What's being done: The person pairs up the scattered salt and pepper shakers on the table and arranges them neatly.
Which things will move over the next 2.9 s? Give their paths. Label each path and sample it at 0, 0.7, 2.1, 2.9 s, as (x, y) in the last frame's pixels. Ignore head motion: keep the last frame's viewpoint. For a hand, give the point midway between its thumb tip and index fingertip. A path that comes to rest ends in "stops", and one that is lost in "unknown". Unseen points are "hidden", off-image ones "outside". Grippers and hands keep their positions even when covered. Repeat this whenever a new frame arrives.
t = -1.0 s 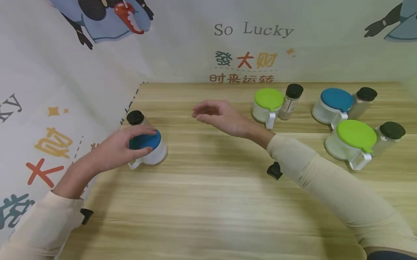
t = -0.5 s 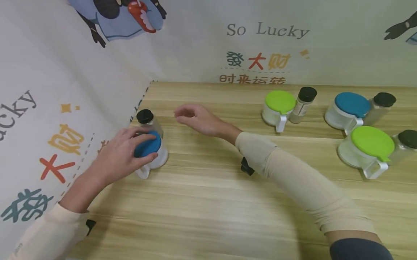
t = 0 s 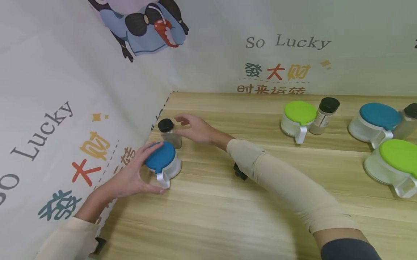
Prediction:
white seasoning jar with blue lid: (164, 161) (164, 159) (234, 145) (294, 153)
glass shaker with black cap: (169, 134) (175, 131) (259, 143) (321, 153)
left hand: (162, 162) (166, 158) (233, 147) (289, 153)
right hand: (172, 125) (172, 128) (253, 139) (311, 147)

